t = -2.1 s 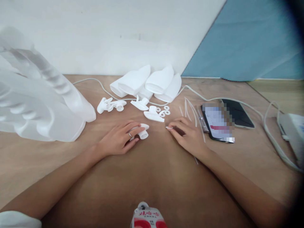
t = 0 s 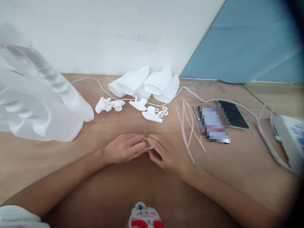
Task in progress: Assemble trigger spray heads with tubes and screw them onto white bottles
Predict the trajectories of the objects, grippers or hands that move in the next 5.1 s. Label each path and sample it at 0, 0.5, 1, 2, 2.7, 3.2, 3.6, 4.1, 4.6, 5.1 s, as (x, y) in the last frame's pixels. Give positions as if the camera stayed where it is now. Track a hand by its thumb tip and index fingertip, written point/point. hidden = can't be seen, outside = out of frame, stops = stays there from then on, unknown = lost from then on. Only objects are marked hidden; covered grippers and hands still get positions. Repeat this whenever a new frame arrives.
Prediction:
white trigger spray head: (148, 144) (148, 144) (148, 143) (146, 142) (145, 143) (141, 137) (142, 138) (141, 138) (141, 144) (141, 143)
thin translucent dip tube: (193, 124) (192, 128) (194, 124) (209, 123) (215, 127) (216, 126) (216, 128) (211, 124) (202, 140) (199, 151)
left hand: (143, 151)/(147, 149) (144, 149)/(146, 143) (144, 148)/(148, 137) (146, 148)/(148, 136) (146, 149)/(148, 137) (144, 142)/(143, 134) (145, 144)/(144, 136) (146, 145)/(141, 136) (147, 150)/(144, 142) (148, 148)/(144, 141)
right hand: (152, 149)/(144, 142) (186, 122)/(186, 122) (194, 123)/(193, 114) (184, 126)/(179, 127) (185, 133)/(177, 134) (188, 129)/(180, 128) (187, 130)/(178, 129) (173, 133)/(171, 129) (159, 140)/(159, 143) (156, 141)/(161, 145)

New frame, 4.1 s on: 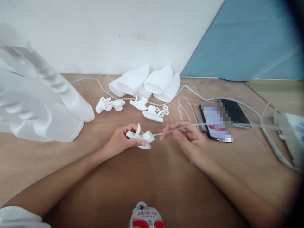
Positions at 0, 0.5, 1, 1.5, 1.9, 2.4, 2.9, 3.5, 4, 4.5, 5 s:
white trigger spray head: (142, 138) (142, 144) (142, 143) (141, 137) (151, 142) (206, 124) (276, 100) (261, 107) (219, 106) (187, 98) (146, 104)
thin translucent dip tube: (214, 124) (204, 140) (201, 151) (191, 106) (200, 114) (209, 105) (216, 98) (211, 102) (198, 114) hidden hidden
white plastic bottle: (133, 79) (133, 79) (133, 79) (133, 79) (133, 79) (133, 79) (134, 120) (135, 118) (144, 125) (157, 159) (145, 165)
left hand: (147, 145)/(142, 136) (148, 150)/(145, 142) (149, 148)/(145, 141) (146, 133)/(141, 131) (141, 124)/(150, 130) (135, 81)/(133, 86) (120, 136)/(117, 128) (121, 135)/(118, 126) (128, 141)/(123, 131) (147, 188)/(152, 167) (139, 115)/(142, 119)
right hand: (174, 132)/(172, 129) (160, 140)/(160, 142) (157, 141)/(162, 145) (160, 135)/(162, 125) (166, 143)/(153, 138) unknown

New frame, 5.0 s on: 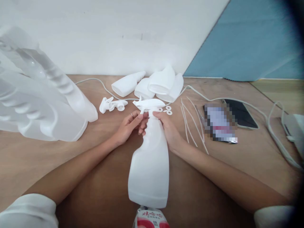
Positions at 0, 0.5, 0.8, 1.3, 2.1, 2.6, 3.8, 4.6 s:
white plastic bottle: (150, 165) (147, 165) (150, 166) (149, 166) (150, 166) (151, 166) (158, 166) (163, 169)
left hand: (143, 115)/(146, 119) (144, 112)/(140, 121) (143, 115)/(141, 124) (142, 115)/(138, 124) (142, 115)/(138, 124) (142, 115)/(139, 125) (143, 115)/(141, 127) (146, 118)/(139, 136)
right hand: (152, 113)/(145, 117) (152, 115)/(140, 123) (151, 116)/(142, 127) (151, 115)/(141, 125) (151, 113)/(142, 127) (150, 114)/(143, 127) (158, 108)/(150, 123) (154, 112)/(149, 118)

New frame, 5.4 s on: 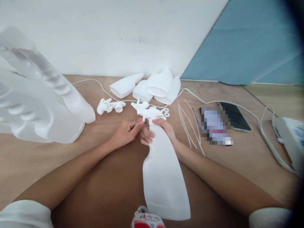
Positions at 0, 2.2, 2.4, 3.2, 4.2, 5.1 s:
white trigger spray head: (151, 114) outside outside outside hidden hidden
white plastic bottle: (164, 175) outside stops
white trigger spray head: (118, 106) (118, 106) (118, 106) (121, 111) (146, 146) (147, 150)
small white washer: hidden (162, 113) (162, 113) (161, 118) (165, 131) (150, 146)
right hand: (152, 121)/(145, 125) (159, 145)/(153, 146) (158, 145)/(152, 146) (163, 136)/(160, 119) (165, 132)/(160, 126) (156, 155)/(148, 146)

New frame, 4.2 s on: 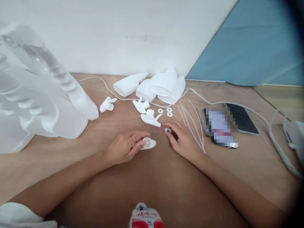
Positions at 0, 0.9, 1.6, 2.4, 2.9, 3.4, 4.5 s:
white trigger spray head: (148, 144) (148, 148) (150, 150) (149, 144) (148, 143) (149, 147) (151, 148)
small white washer: (168, 130) (152, 144) (152, 148) (149, 140) (148, 139) (151, 142) (152, 144)
thin translucent dip tube: (184, 122) (184, 122) (184, 122) (184, 119) (191, 116) (170, 102) (161, 100)
left hand: (144, 144)/(149, 136) (149, 156)/(151, 146) (145, 154)/(150, 152) (145, 150)/(147, 142) (144, 149)/(149, 134) (145, 153)/(151, 139) (146, 153)/(152, 140)
right hand: (167, 131)/(162, 126) (157, 153)/(150, 144) (152, 156)/(148, 152) (189, 122)/(186, 113) (191, 117)/(186, 119) (167, 98)/(170, 118) (156, 102)/(160, 120)

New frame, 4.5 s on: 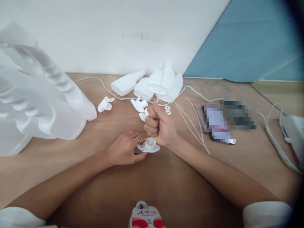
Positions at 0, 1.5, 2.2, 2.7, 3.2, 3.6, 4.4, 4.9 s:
white trigger spray head: (149, 147) (174, 128) hidden hidden (278, 100) (207, 110) (144, 106) (144, 109)
thin translucent dip tube: (158, 98) (198, 94) hidden hidden (217, 115) (190, 120) hidden hidden
white plastic bottle: (161, 80) (161, 80) (171, 81) (136, 129) (137, 130) (144, 134) (143, 166) (143, 167)
left hand: (145, 151)/(150, 139) (161, 109)/(164, 111) (157, 92)/(153, 74) (121, 137)/(117, 119) (121, 137)/(119, 120) (128, 144)/(124, 126) (132, 120)/(130, 114) (139, 112)/(140, 106)
right hand: (153, 101)/(157, 119) (177, 130)/(179, 121) unknown

